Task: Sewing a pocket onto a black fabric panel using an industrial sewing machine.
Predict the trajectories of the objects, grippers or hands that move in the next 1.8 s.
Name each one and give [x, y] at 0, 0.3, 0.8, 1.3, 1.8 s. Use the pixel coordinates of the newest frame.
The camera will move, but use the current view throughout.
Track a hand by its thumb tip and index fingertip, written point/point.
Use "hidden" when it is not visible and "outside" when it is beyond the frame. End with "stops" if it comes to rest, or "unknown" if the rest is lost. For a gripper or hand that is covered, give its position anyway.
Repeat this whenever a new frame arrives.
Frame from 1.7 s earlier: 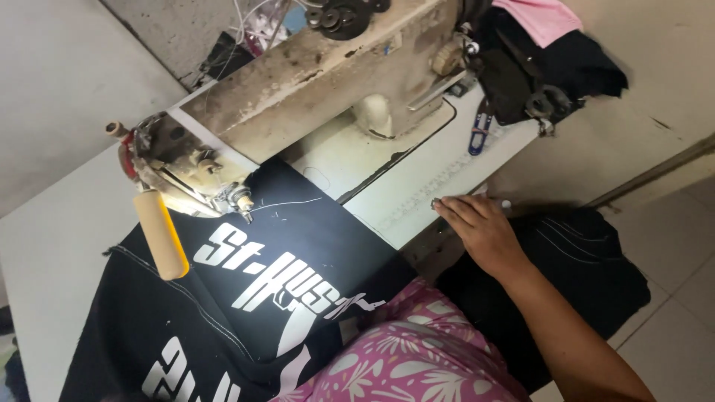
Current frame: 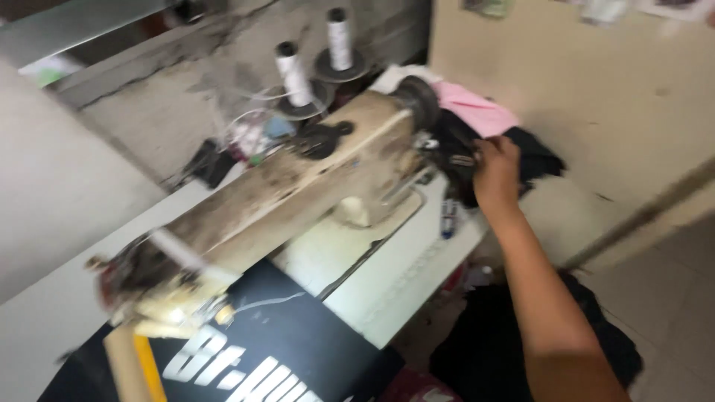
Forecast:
black fabric panel with white lettering: [229, 363] [221, 365] outside outside outside
left hand: [129, 366]/[126, 359] [79, 397]/[74, 398] outside outside outside
right hand: [476, 155]/[476, 144] [318, 327]/[309, 290] [292, 356]/[283, 332] [291, 367]/[284, 351] [273, 392]/outside

